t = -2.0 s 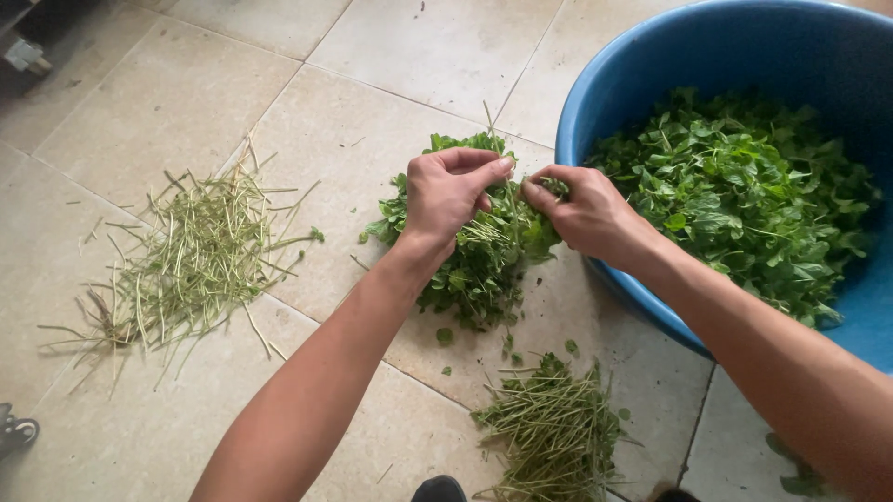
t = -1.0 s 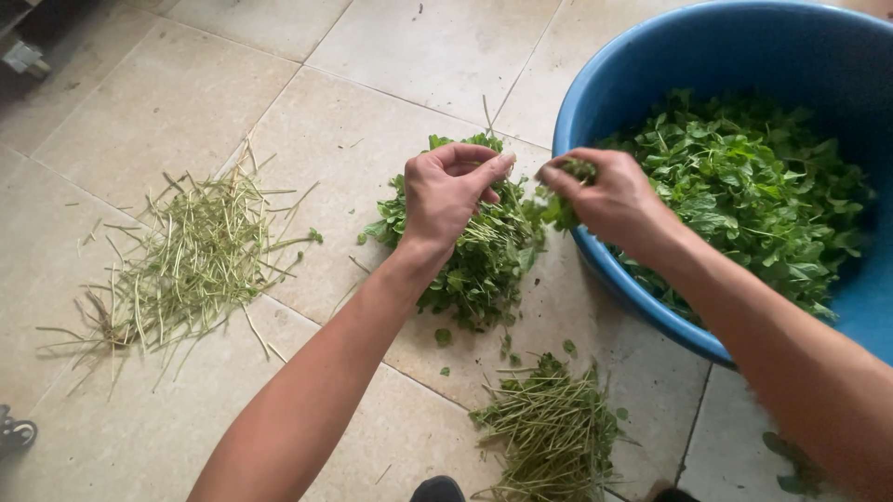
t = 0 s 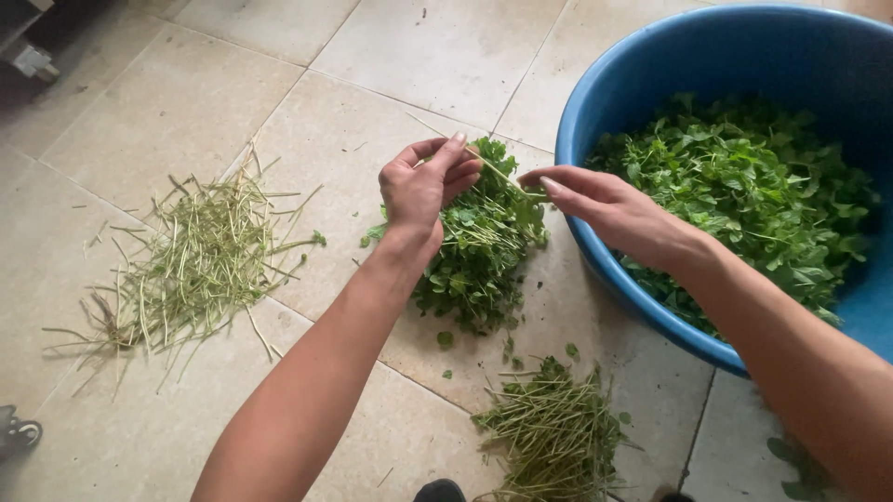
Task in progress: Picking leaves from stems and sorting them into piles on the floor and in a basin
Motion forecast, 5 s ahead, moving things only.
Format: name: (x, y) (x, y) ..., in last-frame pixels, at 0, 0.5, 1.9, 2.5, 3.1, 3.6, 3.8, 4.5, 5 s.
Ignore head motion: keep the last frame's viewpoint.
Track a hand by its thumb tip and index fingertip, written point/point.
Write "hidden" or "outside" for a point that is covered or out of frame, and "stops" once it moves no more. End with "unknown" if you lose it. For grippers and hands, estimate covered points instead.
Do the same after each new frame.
thin mint sprig: (481, 158) (473, 153) (499, 185) hidden hidden hidden hidden hidden hidden
short mint sprig: hidden hidden hidden (436, 220) (484, 200) (500, 209) (495, 207) (485, 197) (485, 187)
large handful of mint leaves: hidden (540, 211) (575, 179) (580, 194) (565, 215) hidden hidden hidden hidden
left hand: (458, 133)/(448, 146) (441, 125)/(433, 137) (517, 193)/(506, 193) (441, 250)/(441, 250) (488, 212)/(487, 208) (505, 229)/(510, 218) (492, 218)/(496, 215) (484, 210)/(480, 205) (487, 170)/(476, 177)
right hand: (547, 183)/(522, 177) (525, 197)/(523, 194) (587, 147)/(574, 154) (572, 166)/(555, 163) (544, 187)/(529, 183) (511, 207)/(510, 215) (526, 203)/(531, 224) (529, 205)/(533, 230) (515, 219)/(508, 231)

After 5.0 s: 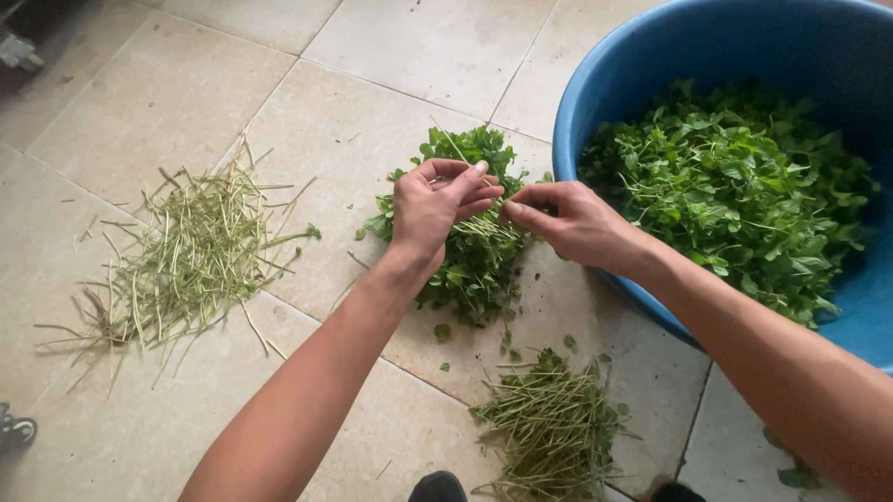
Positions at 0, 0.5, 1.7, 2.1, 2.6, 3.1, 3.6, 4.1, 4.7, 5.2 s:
long curved mint sprig: hidden hidden (374, 159) (404, 169) (459, 191) (485, 198) (492, 194) (478, 193) (487, 174) (475, 159)
large handful of mint leaves: hidden (572, 175) hidden (499, 253) hidden hidden hidden hidden hidden hidden
left hand: (481, 161)/(470, 168) (526, 342)/(523, 334) (357, 100)/(357, 97) (389, 111)/(385, 111) (455, 134)/(441, 134) (488, 150)/(475, 144) (482, 148)/(474, 140) (468, 143)/(455, 142) (491, 154)/(478, 151) (485, 150)/(466, 143)
right hand: (510, 211)/(504, 223) (590, 133)/(582, 149) (545, 304)/(550, 307) (504, 260)/(488, 261) (478, 177)/(477, 168) (491, 181)/(489, 188) (488, 179)/(487, 185) (504, 176)/(506, 197) (497, 195)/(497, 212) (516, 157)/(509, 179)

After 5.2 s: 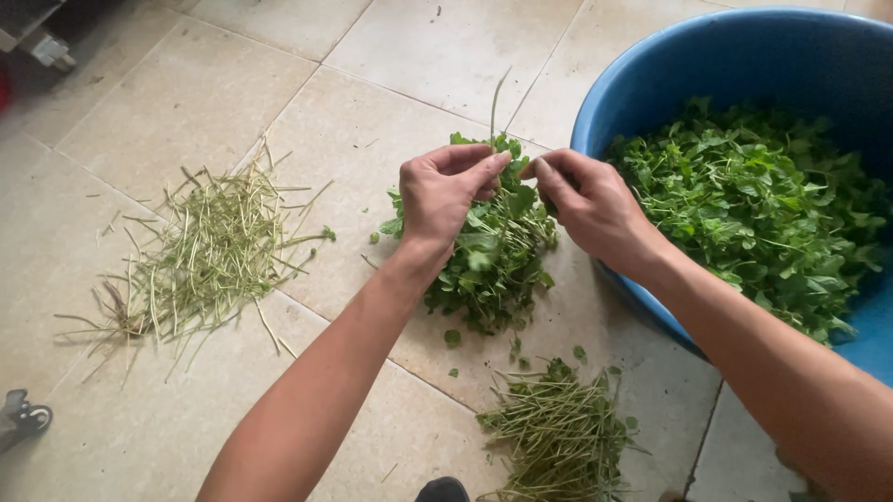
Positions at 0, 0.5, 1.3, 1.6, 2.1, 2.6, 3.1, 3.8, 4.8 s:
long curved mint sprig: (494, 165) (503, 171) (464, 141) (462, 139) (480, 140) (484, 147) (548, 306) (606, 348) (606, 348)
small mint sprig: hidden hidden hidden hidden hidden hidden hidden (440, 213) (510, 198)
large handful of mint leaves: hidden hidden hidden hidden hidden hidden (596, 166) (601, 208) hidden
left hand: (503, 156)/(484, 149) (504, 152)/(490, 151) (445, 127)/(437, 139) (449, 130)/(441, 143) (473, 129)/(466, 134) (489, 138)/(482, 142) (556, 340)/(554, 323) (440, 221)/(438, 220) (506, 183)/(498, 177)
right hand: (534, 164)/(526, 185) (517, 190)/(515, 196) (522, 202)/(514, 187) (515, 197)/(508, 194) (544, 201)/(540, 205) (529, 179)/(523, 170) (617, 120)/(604, 140) (589, 156)/(578, 171) (519, 209)/(513, 215)

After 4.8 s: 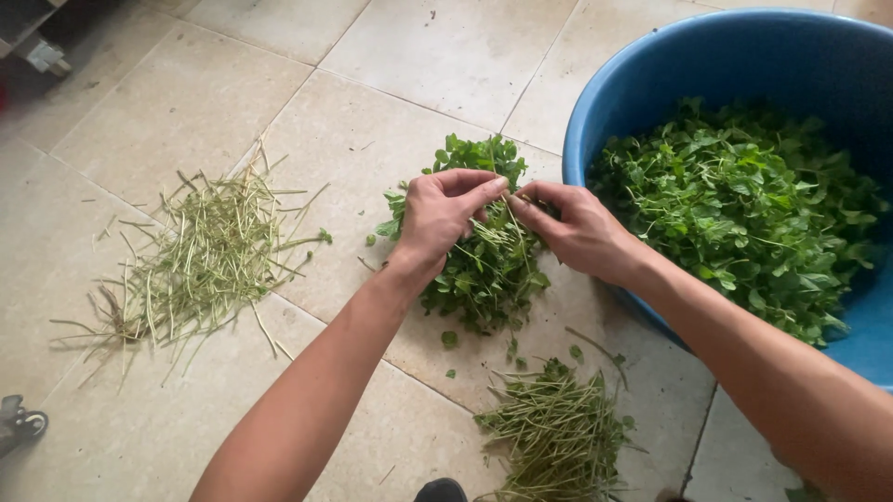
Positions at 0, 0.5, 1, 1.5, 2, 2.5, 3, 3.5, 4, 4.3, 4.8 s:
small mint sprig: (505, 198) (502, 188) (507, 184) (492, 168) (517, 189) hidden hidden hidden hidden hidden hidden
slender mint sprig: hidden hidden hidden hidden hidden hidden (480, 221) (507, 209) (505, 206) stops
large handful of mint leaves: hidden hidden (543, 208) (556, 205) (556, 204) (578, 215) (571, 224) (552, 223) (561, 220) (550, 216) (564, 225)
left hand: (500, 183)/(493, 177) (500, 176)/(486, 173) (505, 175)/(496, 171) (492, 157)/(482, 157) (508, 169)/(501, 168) (518, 346)/(513, 340) (474, 215)/(469, 215) (502, 189)/(502, 181) (500, 175)/(491, 166) (498, 167)/(491, 162) (470, 149)/(467, 145)
right hand: (514, 208)/(508, 215) (514, 200)/(507, 213) (516, 204)/(517, 227) (520, 198)/(510, 192) (535, 194)/(526, 204) (570, 170)/(566, 185) (550, 185)/(557, 207) (525, 226)/(516, 224) (534, 185)/(536, 211) (516, 212)/(508, 211) (532, 206)/(526, 218)

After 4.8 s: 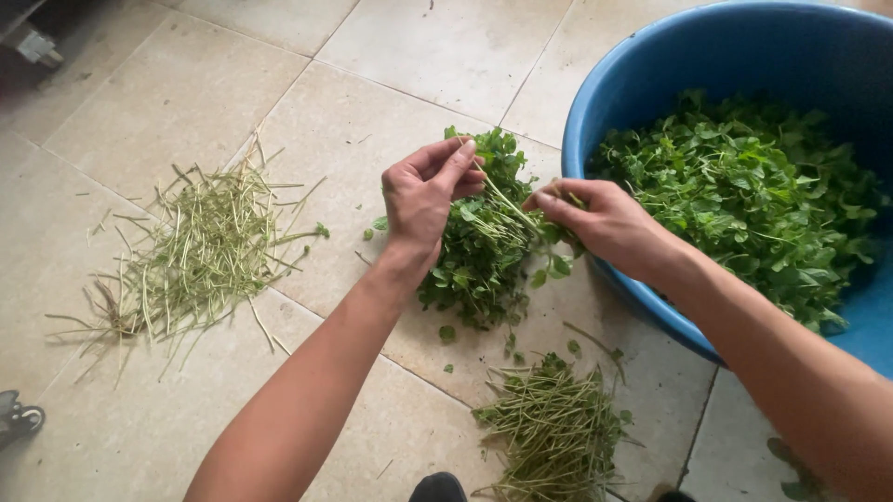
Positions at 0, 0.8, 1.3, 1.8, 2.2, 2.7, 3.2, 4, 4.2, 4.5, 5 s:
slender mint sprig: (502, 197) (520, 310) hidden hidden hidden hidden hidden hidden hidden hidden hidden
long straight mint sprig: hidden hidden hidden hidden (473, 204) (426, 152) (486, 180) (492, 183) (495, 181) (501, 185) (469, 169)
large handful of mint leaves: (564, 220) (595, 192) (597, 201) hidden hidden hidden hidden hidden hidden hidden hidden
small handful of mint leaves: hidden hidden hidden hidden hidden (544, 233) (532, 199) (557, 201) (543, 199) (541, 193) (565, 222)
left hand: (470, 143)/(466, 139) (515, 266)/(515, 260) (476, 226)/(486, 221) (473, 224)/(477, 224) (471, 197)/(476, 198) (400, 105)/(397, 95) (488, 144)/(480, 141) (497, 156)/(482, 147) (499, 157)/(484, 149) (502, 159)/(491, 146) (443, 128)/(436, 128)
right hand: (532, 201)/(526, 214) (612, 147)/(598, 163) (607, 151)/(595, 167) (516, 244)/(529, 244) (520, 234)/(534, 237) (527, 205)/(521, 197) (490, 199)/(489, 191) (527, 156)/(525, 173) (497, 193)/(498, 193) (505, 190)/(500, 191) (539, 204)/(529, 205)

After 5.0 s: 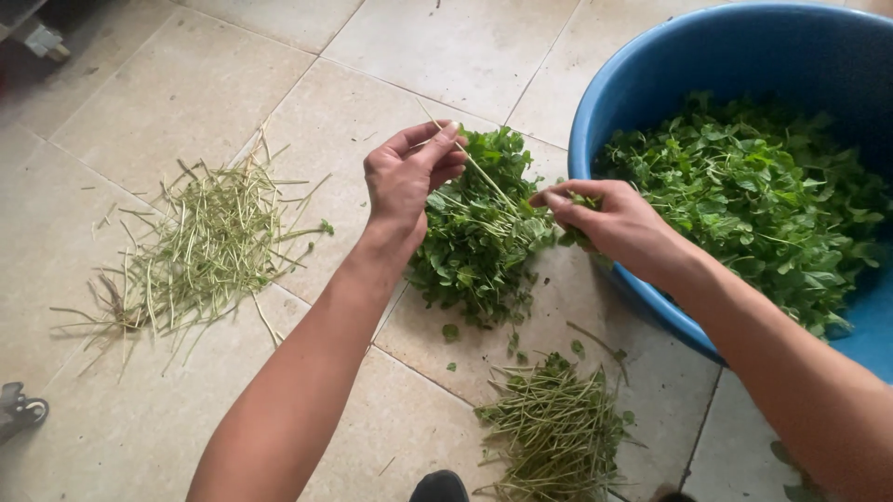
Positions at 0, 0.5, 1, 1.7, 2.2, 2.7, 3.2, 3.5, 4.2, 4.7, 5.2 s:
long straight mint sprig: (477, 167) (471, 154) (482, 143) (453, 134) hidden hidden hidden hidden hidden hidden hidden
little mint sprig: hidden hidden hidden hidden hidden (478, 213) (514, 200) (507, 195) (529, 270) hidden hidden
small handful of mint leaves: (572, 220) (567, 224) (560, 201) (580, 193) (607, 198) (605, 204) (558, 229) (560, 231) (581, 218) (591, 215) (596, 208)
left hand: (452, 126)/(444, 126) (435, 114)/(428, 114) (462, 115)/(449, 123) (434, 125)/(429, 135) (512, 308)/(511, 313) (470, 216)/(472, 216) (513, 197)/(509, 192) (505, 173)/(504, 171) (527, 273)/(526, 270) (490, 225)/(499, 225) (475, 200)/(479, 199)
right hand: (546, 203)/(536, 203) (556, 209)/(550, 215) (527, 192)/(518, 178) (559, 158)/(550, 167) (590, 161)/(585, 171) (588, 159)/(582, 176) (520, 211)/(511, 205) (528, 212)/(522, 214) (562, 183)/(559, 199) (570, 176)/(567, 196) (580, 165)/(576, 189)

